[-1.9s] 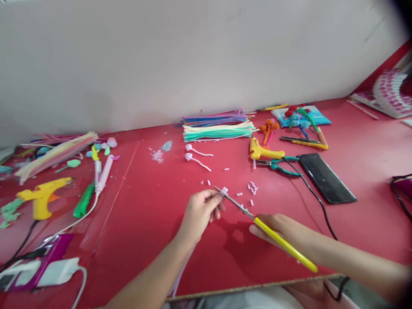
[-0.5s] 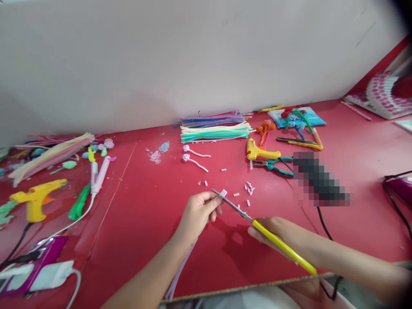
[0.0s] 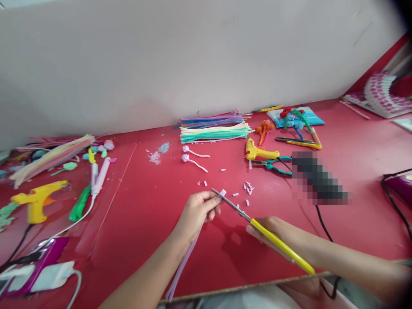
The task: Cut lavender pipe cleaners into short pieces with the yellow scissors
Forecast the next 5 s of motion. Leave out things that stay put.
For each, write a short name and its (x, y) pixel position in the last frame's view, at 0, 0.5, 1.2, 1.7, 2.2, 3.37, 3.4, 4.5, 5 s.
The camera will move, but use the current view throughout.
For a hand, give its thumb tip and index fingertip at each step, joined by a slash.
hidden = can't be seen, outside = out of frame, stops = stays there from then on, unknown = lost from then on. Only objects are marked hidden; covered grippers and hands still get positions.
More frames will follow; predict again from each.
yellow-handled scissors: (254, 222) (247, 219) (247, 218) (244, 188) (241, 190) (261, 220) (260, 221) (250, 222) (245, 216)
bunch of lavender pipe cleaners: (193, 244) (193, 247) (195, 250) (199, 252) (197, 250) (194, 246) stops
left hand: (220, 197)/(222, 205) (220, 200)/(220, 206) (220, 201)/(219, 207) (233, 207)/(233, 217) (232, 208)/(231, 219) (215, 200)/(218, 206) stops
right hand: (252, 233)/(267, 243) (241, 225)/(261, 243) (239, 224)/(262, 240) (238, 205)/(241, 215) (237, 208)/(237, 214) (258, 232)/(269, 237) (258, 234)/(269, 240) (247, 229)/(264, 238) (239, 226)/(259, 237)

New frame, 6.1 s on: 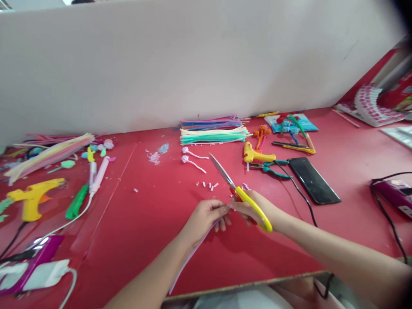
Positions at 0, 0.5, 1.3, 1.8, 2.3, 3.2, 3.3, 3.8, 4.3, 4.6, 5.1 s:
yellow-handled scissors: (239, 191) (236, 200) (239, 193) (254, 211) (251, 221) (248, 220) (246, 219) (242, 216) (242, 213) (238, 192) (240, 193)
bunch of lavender pipe cleaners: (196, 245) (197, 248) (215, 222) (195, 234) (195, 235) (198, 238) (198, 238) (199, 239) (196, 238) (199, 241) (214, 225)
left hand: (228, 208)/(231, 215) (231, 212)/(233, 221) (229, 210)/(232, 217) (213, 196)/(217, 203) (215, 197)/(218, 203) (216, 198)/(219, 204) (216, 199)/(219, 205) (215, 199)/(218, 203) (216, 199)/(219, 204) (227, 208)/(231, 216) (229, 209)/(232, 218)
right hand: (233, 204)/(237, 212) (235, 210)/(237, 213) (238, 204)/(242, 210) (252, 221)/(261, 225) (248, 229)/(262, 236) (243, 227)/(259, 240) (242, 226)/(257, 240) (240, 222)/(256, 232) (237, 217)/(253, 232) (230, 203)/(237, 215) (234, 205)/(238, 212)

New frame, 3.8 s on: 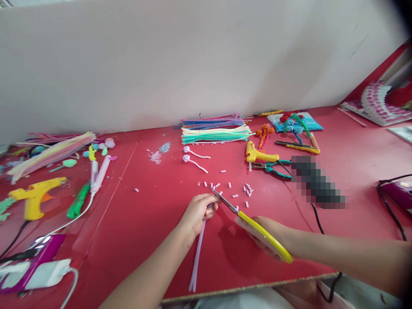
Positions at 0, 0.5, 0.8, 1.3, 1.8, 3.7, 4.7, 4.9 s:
yellow-handled scissors: (244, 217) (244, 214) (241, 192) (242, 193) (256, 215) (245, 215) (240, 199) (245, 192)
bunch of lavender pipe cleaners: (200, 240) (197, 240) (201, 243) (216, 226) (196, 231) (199, 234) (222, 220) (214, 226)
left hand: (217, 199)/(219, 204) (218, 200)/(220, 205) (229, 209)/(233, 217) (232, 211)/(235, 219) (214, 197)/(217, 203) (218, 199)/(219, 204) (234, 212)/(235, 222) (231, 210)/(233, 220)
right hand: (242, 224)/(259, 235) (239, 218)/(256, 234) (232, 204)/(240, 216) (237, 206)/(240, 213) (253, 224)/(263, 231) (237, 222)/(267, 235) (237, 212)/(239, 213) (238, 207)/(241, 215)

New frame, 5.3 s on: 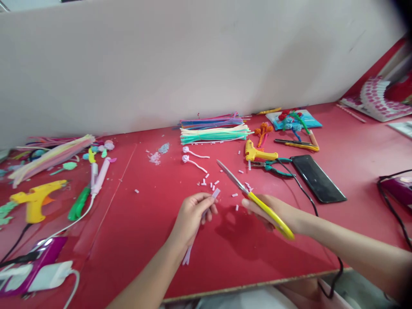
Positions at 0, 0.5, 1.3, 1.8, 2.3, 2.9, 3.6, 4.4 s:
yellow-handled scissors: (252, 196) (253, 221) (249, 220) (243, 215) (243, 215) (238, 192) (250, 202) (252, 220)
bunch of lavender pipe cleaners: (198, 229) (200, 228) (199, 229) (198, 229) (198, 232) (213, 226) (202, 223) (203, 221)
left hand: (213, 199)/(217, 205) (216, 198)/(219, 203) (215, 197)/(218, 202) (214, 198)/(217, 202) (216, 199)/(216, 204) (229, 210)/(232, 218) (215, 202)/(219, 208) (216, 197)/(219, 203)
right hand: (248, 209)/(256, 218) (249, 231)/(264, 239) (244, 227)/(262, 237) (234, 216)/(257, 233) (235, 217)/(258, 238) (234, 207)/(240, 215) (246, 213)/(257, 220) (250, 231)/(264, 237)

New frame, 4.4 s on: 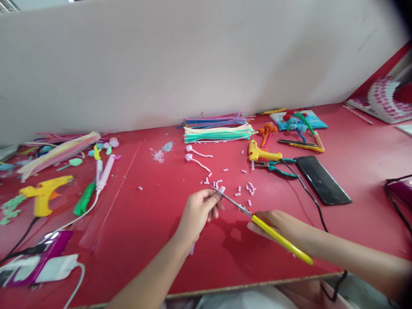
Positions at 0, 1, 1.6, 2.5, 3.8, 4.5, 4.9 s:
yellow-handled scissors: (256, 220) (248, 214) (248, 205) (241, 201) (256, 218) stops
bunch of lavender pipe cleaners: (206, 219) (203, 223) (204, 225) (217, 226) (208, 213) stops
left hand: (220, 195)/(222, 202) (220, 196)/(222, 202) (224, 198)/(226, 204) (235, 212)/(237, 220) (219, 194)/(222, 198) stops
right hand: (254, 230)/(267, 236) (241, 226)/(265, 236) (242, 215)/(256, 221) (241, 212)/(244, 215) (253, 229)/(265, 234) (251, 228)/(267, 234) (247, 223)/(266, 233)

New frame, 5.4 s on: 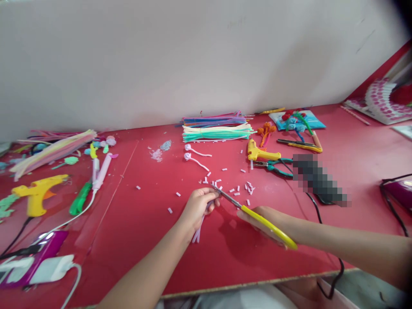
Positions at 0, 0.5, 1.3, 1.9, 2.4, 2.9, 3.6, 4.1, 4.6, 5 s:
yellow-handled scissors: (247, 211) (246, 187) (245, 189) (254, 213) (252, 215) (252, 215) (248, 212) (244, 209) stops
bunch of lavender pipe cleaners: (203, 217) (213, 220) (216, 223) (205, 207) (207, 207) (206, 209) (202, 214) stops
left hand: (218, 194)/(220, 197) (228, 201)/(231, 208) (231, 210)/(233, 217) (213, 191)/(216, 195) (216, 192)/(220, 196) stops
right hand: (240, 218)/(265, 232) (239, 201)/(249, 213) (241, 205)/(248, 212) (250, 222)/(260, 227) (248, 223)/(262, 232) (246, 223)/(264, 231) (242, 222)/(259, 230) (235, 211)/(256, 229) (235, 210)/(255, 230) (235, 214)/(259, 231)

